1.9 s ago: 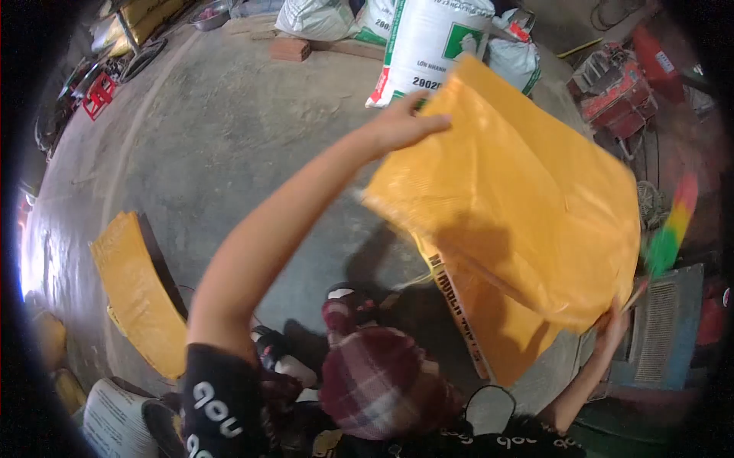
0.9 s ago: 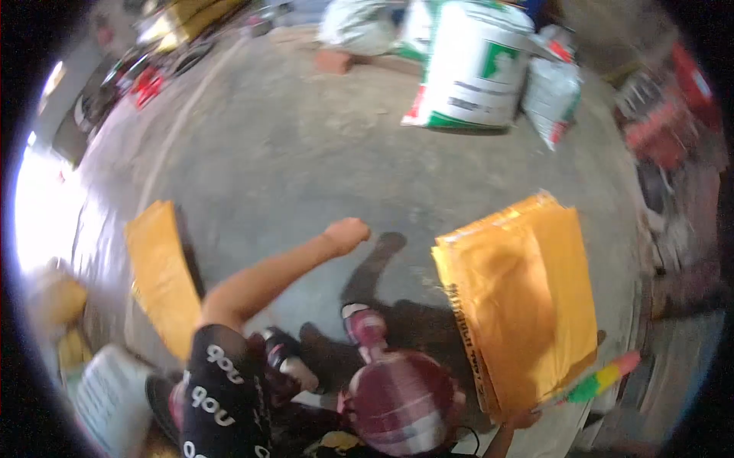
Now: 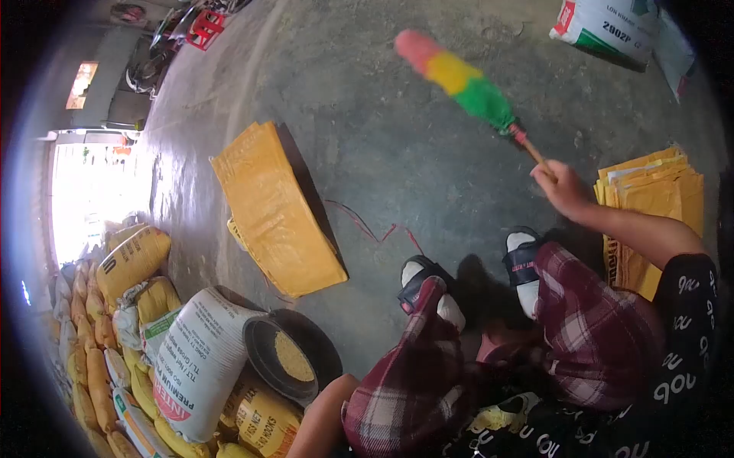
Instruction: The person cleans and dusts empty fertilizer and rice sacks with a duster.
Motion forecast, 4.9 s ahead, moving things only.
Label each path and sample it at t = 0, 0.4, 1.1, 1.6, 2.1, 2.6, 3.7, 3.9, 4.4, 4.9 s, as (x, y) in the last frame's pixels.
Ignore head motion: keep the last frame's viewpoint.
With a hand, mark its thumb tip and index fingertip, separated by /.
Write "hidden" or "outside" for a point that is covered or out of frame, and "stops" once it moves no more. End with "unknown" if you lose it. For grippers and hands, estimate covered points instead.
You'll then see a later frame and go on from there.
multicolored feather duster: (475, 94) (459, 186) (463, 188) (465, 184) (461, 185) (463, 186) (494, 131) (503, 118) (519, 133) (520, 138)
orange URAE fertilizer sack: (276, 211) (276, 211) (276, 211) (276, 211) (276, 211) (272, 213) (419, 170) (412, 174) (425, 164) (426, 158)
left hand: (417, 354)/(428, 336) (396, 374)/(408, 361) (384, 354)/(398, 343) (362, 345)/(377, 336) (284, 250)/(294, 234) (307, 277)/(314, 279) (408, 268)/(410, 256) (432, 264)/(421, 237) (461, 259)/(450, 237) (461, 241)/(457, 228)
right hand: (539, 172)/(540, 175) (519, 249)/(523, 248) (514, 249)/(518, 251) (522, 233)/(525, 238) (517, 236)/(525, 240) (517, 237)/(522, 238) (550, 198)/(544, 206) (548, 194)/(541, 201) (554, 208)/(547, 213) (554, 210)/(546, 216)

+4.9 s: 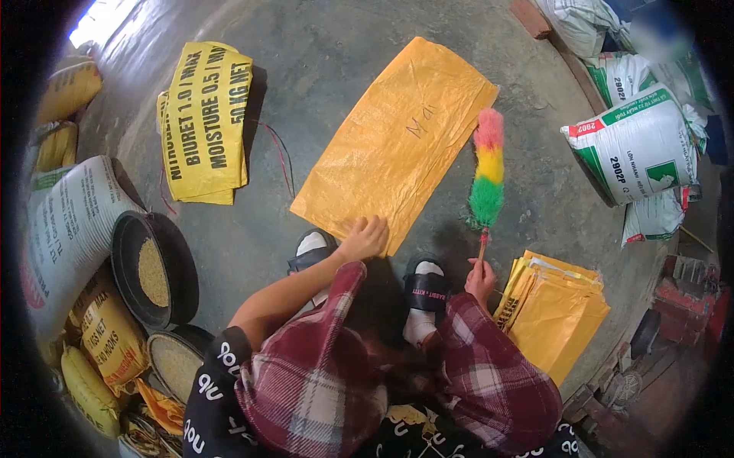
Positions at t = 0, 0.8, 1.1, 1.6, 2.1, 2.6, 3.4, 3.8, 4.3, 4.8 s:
multicolored feather duster: (489, 185) (432, 179) (460, 180) (353, 207) (470, 168) (507, 163) (540, 119) (364, 108) (440, 127) (512, 154)
orange URAE fertilizer sack: (396, 147) (377, 121) (371, 118) (393, 120) (395, 122) (408, 148) (407, 147) (407, 154) stops
left hand: (381, 240)/(384, 227) (260, 139)/(256, 130) (264, 198)/(263, 198) (313, 210)/(317, 209) (317, 218)/(318, 224) (311, 234)/(308, 237) stops
right hand: (480, 261)/(469, 262) (471, 254)/(468, 257) (478, 251)/(476, 255) (425, 246)/(431, 250) (483, 245)/(484, 248) (498, 231)/(497, 235) (513, 155)/(507, 161) (431, 148)/(430, 152) (493, 181)/(494, 185) (505, 217)/(504, 225)

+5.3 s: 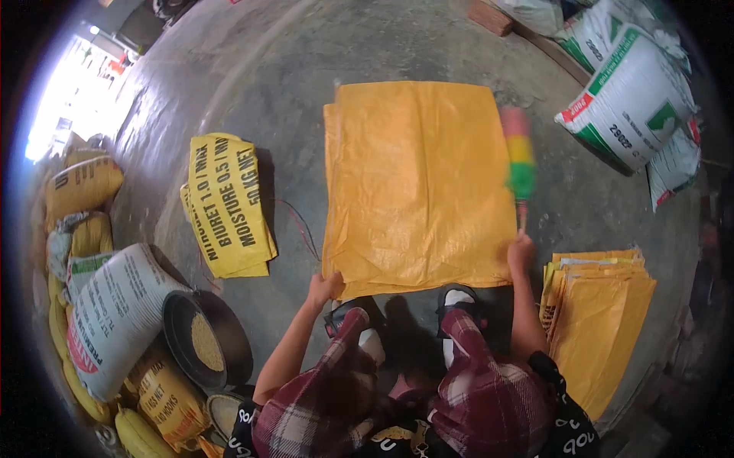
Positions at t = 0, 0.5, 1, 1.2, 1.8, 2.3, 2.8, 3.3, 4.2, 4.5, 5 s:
multicolored feather duster: (521, 166) (419, 265) (487, 201) (557, 192) (383, 263) (454, 225) (387, 230) (527, 145) (399, 193) (566, 139) (570, 170)
orange URAE fertilizer sack: (421, 189) (393, 152) (378, 127) (393, 154) (413, 179) (420, 179) (420, 182) (423, 196) (428, 193) (427, 191) (435, 171)
left hand: (338, 271)/(340, 277) (323, 204)/(327, 187) (341, 219)/(343, 209) (346, 244)/(346, 235) (369, 287)/(368, 280) (367, 281)/(366, 274) (381, 295)/(389, 288) (377, 300)/(382, 293) (378, 298)/(382, 295) (379, 295)/(385, 287) (424, 263)/(416, 264)
right hand: (516, 230)/(514, 241) (503, 277)/(516, 285) (516, 229)/(528, 243) (563, 255)/(562, 267) (455, 286)/(462, 286) (503, 277)/(507, 280) (463, 262)/(465, 265) (532, 217)/(531, 220) (475, 215)/(479, 219) (563, 215)/(558, 221) (544, 241)/(531, 255)

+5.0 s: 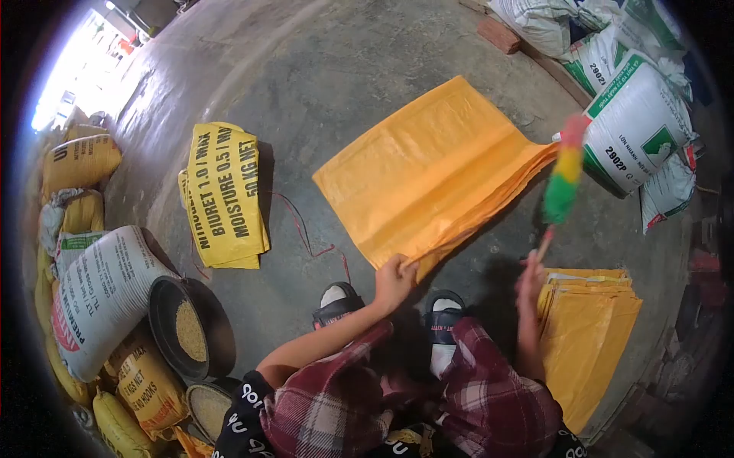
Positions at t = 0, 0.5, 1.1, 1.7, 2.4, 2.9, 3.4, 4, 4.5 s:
multicolored feather duster: (563, 185) (510, 197) (527, 171) (576, 109) (524, 181) (538, 182) (435, 155) (394, 158) (555, 166)
orange URAE fertilizer sack: (434, 177) (418, 202) (436, 203) (393, 189) (373, 190) (376, 188) (376, 196) (380, 204) (383, 203)
left hand: (416, 265)/(408, 266) (445, 309)/(442, 297) (370, 233)/(365, 225) (256, 307)/(255, 305) (241, 316)/(245, 317) (238, 317)/(239, 318) (244, 330)/(244, 326) (255, 338)/(254, 335) (259, 336)/(262, 337)
right hand: (533, 252)/(520, 266) (488, 269)/(484, 272) (533, 273)/(537, 274) (584, 189)/(586, 191) (522, 247)/(522, 252) (531, 245)/(532, 250) (481, 216)/(483, 218) (461, 198)/(461, 198) (542, 216)/(553, 228)

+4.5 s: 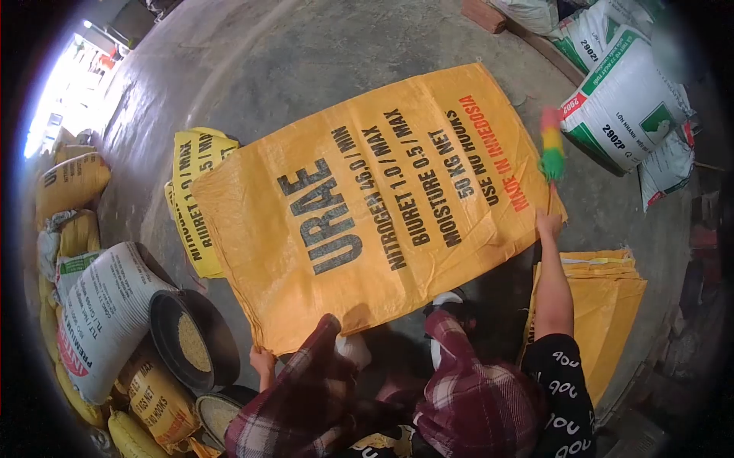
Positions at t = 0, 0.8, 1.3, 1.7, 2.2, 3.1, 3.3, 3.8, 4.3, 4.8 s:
multicolored feather duster: (552, 153) (683, 66) (393, 267) (515, 167) (471, 133) (442, 105) (435, 104) (552, 135) (427, 191) (603, 174)
orange URAE fertilizer sack: (373, 204) (466, 174) (458, 157) (459, 159) (454, 169) (459, 173) (464, 177) (450, 185) (389, 205) (453, 148)
left hand: (259, 346)/(262, 348) (317, 290)/(322, 293) (350, 270)/(360, 272) (350, 275)/(356, 284) (361, 296)/(356, 303) (368, 309)/(361, 311) (368, 307)/(362, 310) (309, 292)/(312, 306) (194, 279)/(209, 236) (568, 181)/(547, 181)
right hand: (541, 207)/(552, 218) (666, 140)/(670, 150) (467, 296)/(468, 296) (519, 241)/(517, 250) (497, 201)/(497, 209) (465, 164)/(465, 173) (479, 164)/(482, 174) (541, 199)/(531, 217) (467, 259)/(470, 269) (559, 270)/(541, 257)

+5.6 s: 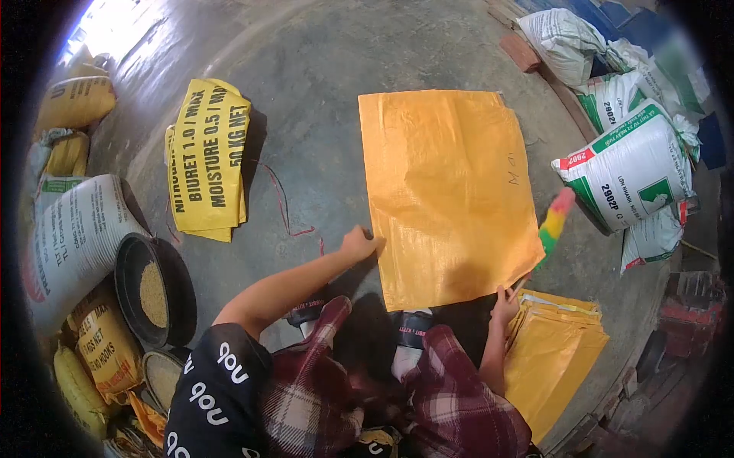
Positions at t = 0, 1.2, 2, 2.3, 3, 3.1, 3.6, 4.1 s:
multicolored feather duster: (550, 232) hidden outside outside (609, 451) (633, 412) (540, 185) (379, 197)
orange URAE fertilizer sack: (450, 197) (570, 308) (527, 395) (516, 385) (551, 347) stops
left hand: (378, 236)/(361, 236) (518, 215)/(512, 213) (503, 382)/(497, 369) (467, 359)/(458, 355) (316, 287)/(309, 273) (281, 272)/(274, 263) (214, 218)/(221, 224) (182, 208)/(187, 212)
right hand: (502, 287)/(505, 290) (632, 371)/(634, 361) outside outside (576, 406)/(573, 402) (585, 408)/(583, 402) (583, 304)/(583, 316) (456, 278)/(466, 290)

